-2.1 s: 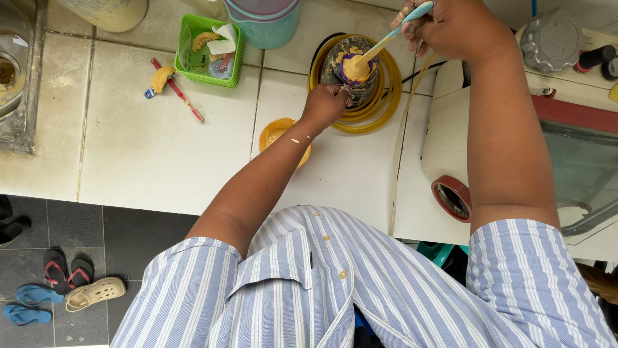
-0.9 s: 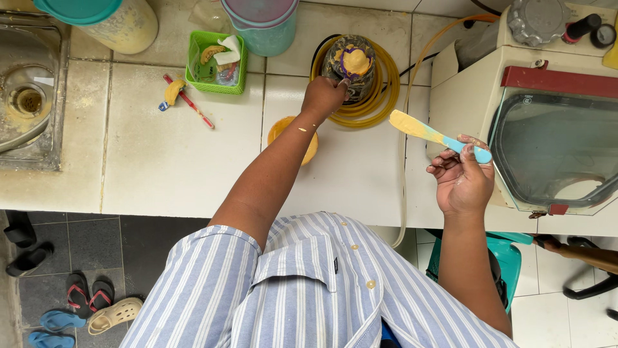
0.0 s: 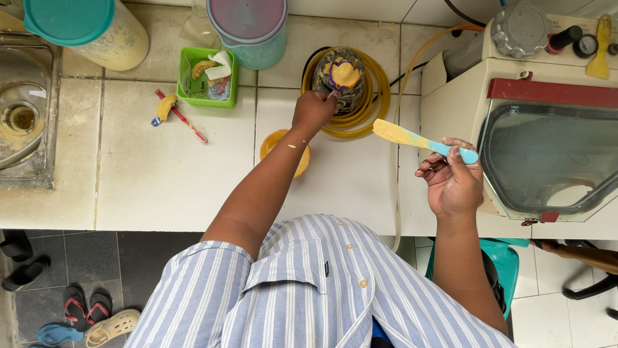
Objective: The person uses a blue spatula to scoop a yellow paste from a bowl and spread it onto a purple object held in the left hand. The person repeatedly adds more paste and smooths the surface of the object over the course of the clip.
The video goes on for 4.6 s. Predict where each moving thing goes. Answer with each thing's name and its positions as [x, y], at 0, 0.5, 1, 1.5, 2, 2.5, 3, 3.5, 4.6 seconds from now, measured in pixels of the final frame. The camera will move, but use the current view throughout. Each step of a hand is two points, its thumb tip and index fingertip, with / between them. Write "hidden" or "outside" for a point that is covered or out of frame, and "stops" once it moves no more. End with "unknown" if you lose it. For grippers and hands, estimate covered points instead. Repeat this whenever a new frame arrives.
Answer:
blue spatula: [426, 143] [418, 135] [418, 135] [419, 134] [417, 133] [419, 132] [421, 131] [427, 124] [420, 133]
right hand: [457, 146]/[448, 142] [448, 137]/[440, 134] [448, 135]/[439, 133] [449, 134]/[440, 131] [447, 134]/[440, 130] [449, 133]/[441, 129] [451, 130]/[443, 127] [457, 128]/[451, 123] [451, 135]/[444, 130]

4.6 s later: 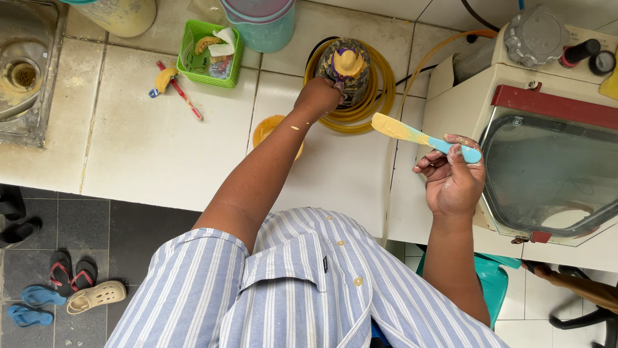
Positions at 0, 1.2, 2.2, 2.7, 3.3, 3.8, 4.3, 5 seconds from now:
blue spatula: [427, 140] [418, 119] [388, 27] [378, 31] [378, 30] [377, 32] [379, 29] [367, 42]
right hand: [458, 145]/[452, 139] [443, 125]/[439, 120] [405, 3]/[403, 9] [385, 6]/[385, 15] [382, 7]/[385, 17] [381, 11]/[384, 20] [384, 14]/[385, 21] [362, 30]/[370, 33]

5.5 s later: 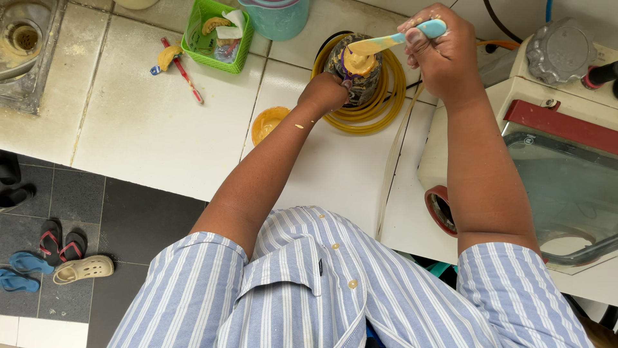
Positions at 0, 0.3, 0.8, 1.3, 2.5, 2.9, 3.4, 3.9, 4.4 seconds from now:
blue spatula: [396, 39] [418, 20] [420, 20] [422, 20] stops
right hand: [405, 23]/[406, 32] [434, 4]/[434, 8] outside/[434, 9] [436, 1]/[436, 10] [437, 3]/[433, 7] [434, 4]/[432, 9] [435, 3]/[431, 10] stops

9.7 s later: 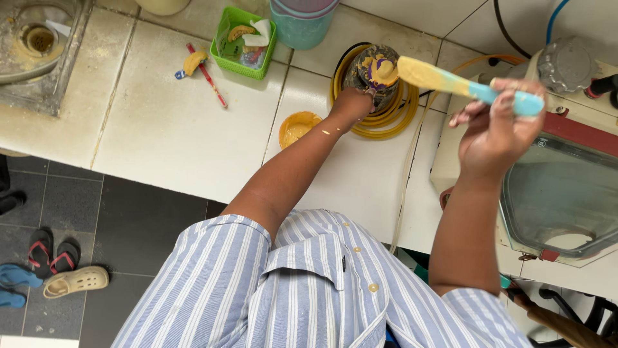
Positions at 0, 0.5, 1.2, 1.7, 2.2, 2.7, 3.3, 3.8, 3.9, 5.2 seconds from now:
blue spatula: [467, 88] [419, 229] [419, 229] [424, 220] [412, 203] [408, 172] [404, 145] [409, 143] stops
right hand: [509, 95]/[503, 95] [445, 243]/[439, 236] [446, 240]/[439, 234] [451, 228]/[442, 222] [441, 210]/[432, 206] [435, 176]/[426, 173] [425, 145]/[416, 145] [429, 141]/[419, 141] [430, 140]/[421, 140] [434, 140]/[425, 141]

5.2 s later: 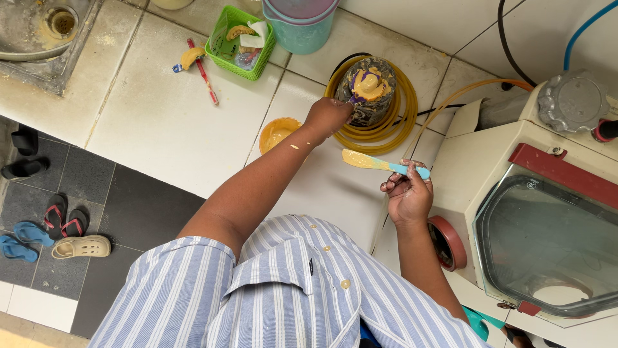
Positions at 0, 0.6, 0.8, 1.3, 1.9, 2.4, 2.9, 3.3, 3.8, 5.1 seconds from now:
blue spatula: [386, 165] [387, 166] [389, 167] [397, 186] [402, 197] [397, 192] [407, 192] [363, 179] [286, 153] [286, 153]
purple dental impression tray: [368, 86] [367, 88] [367, 87] [368, 89] [369, 94] [367, 95] [368, 92] [347, 92] [193, 127] [96, 127]
left hand: [353, 105]/[348, 122] [353, 104]/[347, 121] [353, 104]/[347, 121] [354, 106]/[347, 123] [352, 114]/[347, 126] [352, 113]/[349, 127] [352, 111]/[349, 125] [330, 112]/[328, 129] [182, 151]/[186, 169] [90, 153]/[99, 172]
right hand: [414, 164]/[405, 163] [415, 165]/[406, 165] [416, 168]/[407, 167] [424, 195]/[417, 193] [428, 211]/[420, 208] [422, 204]/[415, 201] [433, 206]/[425, 204] [376, 194]/[372, 190] [315, 139]/[310, 144] [280, 117]/[289, 124]

